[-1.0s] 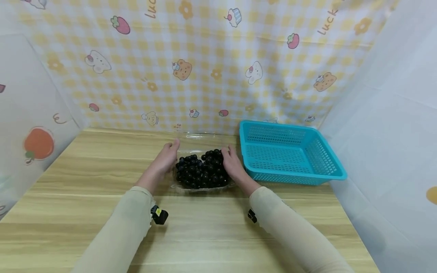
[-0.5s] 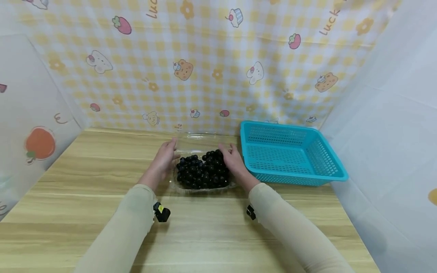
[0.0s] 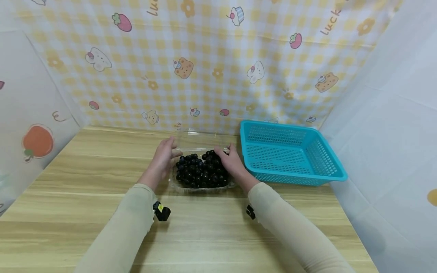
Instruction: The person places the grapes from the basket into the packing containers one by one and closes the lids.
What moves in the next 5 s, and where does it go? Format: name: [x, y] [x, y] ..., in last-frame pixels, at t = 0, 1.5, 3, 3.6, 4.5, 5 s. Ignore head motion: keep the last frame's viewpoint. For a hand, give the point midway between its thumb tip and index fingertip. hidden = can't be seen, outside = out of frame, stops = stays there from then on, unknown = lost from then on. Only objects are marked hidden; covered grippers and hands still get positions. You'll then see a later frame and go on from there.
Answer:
left hand: [167, 137] [179, 167] [168, 179] [166, 181] [171, 187] [171, 188]
right hand: [222, 144] [230, 167] [227, 175] [229, 177] [226, 187] [227, 188]

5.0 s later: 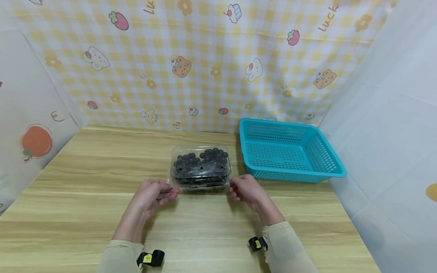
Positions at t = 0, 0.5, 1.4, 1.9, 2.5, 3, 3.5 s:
clear plastic clamshell container of dark grapes: [201, 168] [201, 167] [200, 163] [201, 156] stops
left hand: [171, 187] [170, 185] [170, 180] [171, 170] stops
right hand: [226, 186] [226, 187] [224, 183] [223, 171] stops

